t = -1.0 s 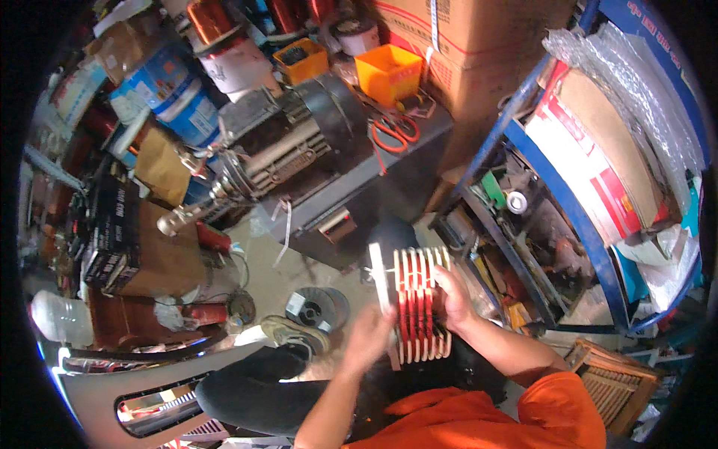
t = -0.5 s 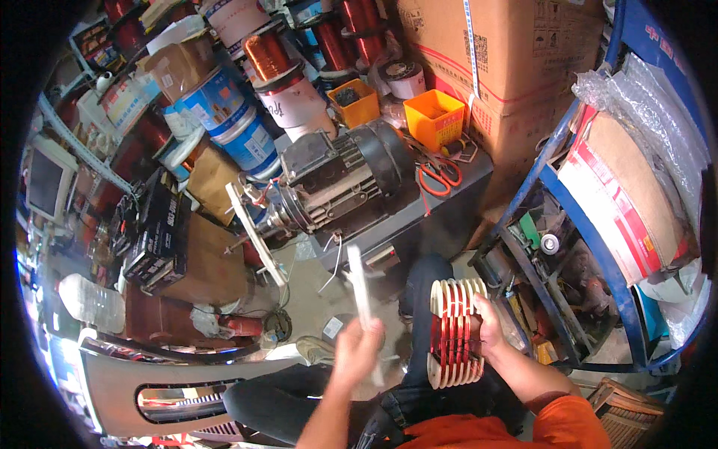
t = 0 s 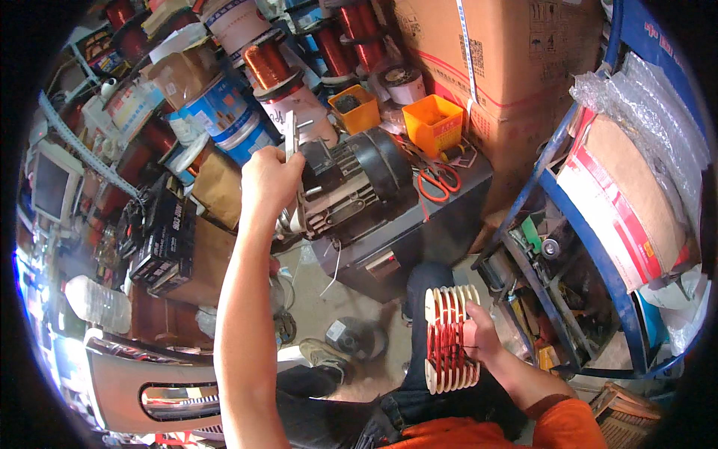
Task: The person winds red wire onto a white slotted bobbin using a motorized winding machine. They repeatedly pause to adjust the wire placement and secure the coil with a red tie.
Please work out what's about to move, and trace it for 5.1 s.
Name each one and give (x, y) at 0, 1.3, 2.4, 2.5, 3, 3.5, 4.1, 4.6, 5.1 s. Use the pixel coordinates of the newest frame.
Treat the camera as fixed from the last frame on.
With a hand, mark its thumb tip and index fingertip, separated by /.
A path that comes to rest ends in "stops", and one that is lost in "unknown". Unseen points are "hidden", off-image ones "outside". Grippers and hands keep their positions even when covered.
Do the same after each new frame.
red wire coil: (447, 345) (435, 351) (446, 359) (446, 361) (445, 346) (441, 338) (430, 340) stops
white slotted bobbin half: (451, 305) (440, 320) (457, 333) (456, 334) (450, 331) (460, 327) (459, 340) (477, 203) (436, 166)
white slotted bobbin half: (453, 377) (436, 389) (456, 379) (457, 380) (452, 377) (448, 377) (440, 381) (444, 377) (448, 376)
left hand: (297, 155)/(283, 166) (440, 372)/(449, 357) (455, 383)/(458, 368) (458, 379)/(460, 368) (457, 371)/(458, 360) (452, 366)/(452, 360) (441, 365)/(440, 363) (444, 365)/(443, 362) (449, 369)/(444, 359)
right hand: (471, 305)/(443, 310) (458, 317)/(452, 318) (487, 310)/(466, 324) (486, 308)/(466, 320) (470, 321)/(460, 325) (460, 336)/(471, 307) (472, 330)/(467, 315) (497, 188)/(485, 190) (447, 154)/(462, 163)

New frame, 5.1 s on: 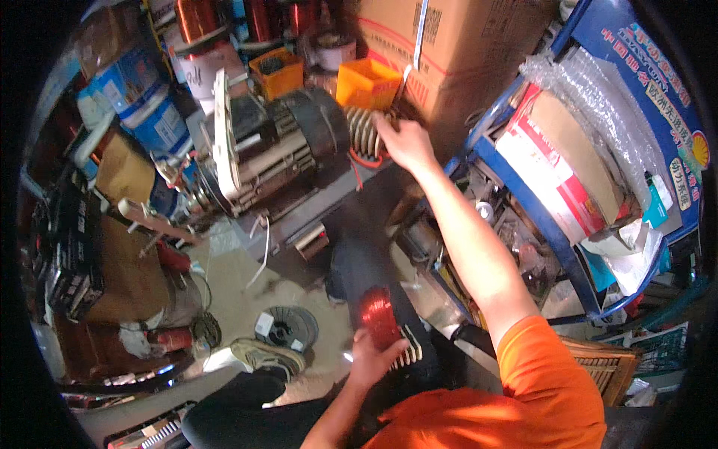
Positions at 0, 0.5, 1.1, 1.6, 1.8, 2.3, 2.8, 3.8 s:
red wire coil: (379, 320) (384, 335) (371, 358) (358, 348) (359, 343) (354, 341) (355, 343) (339, 325)
white slotted bobbin half: (404, 351) (412, 349) (378, 301) (363, 302) (365, 298) (360, 302) (359, 304) (389, 320)
left hand: (403, 344)/(394, 336) (404, 359)/(403, 329) (375, 417)/(394, 386) (380, 377)/(384, 377) (377, 372)/(384, 377) (372, 364)/(382, 367) (372, 365)/(378, 376) (359, 349)/(370, 361)
right hand: (376, 119)/(387, 130) (410, 324)/(411, 328) (391, 328)/(387, 281) (379, 324)/(373, 280) (378, 324)/(374, 275) (379, 316)/(372, 278) (378, 313)/(371, 284) (409, 330)/(389, 299)

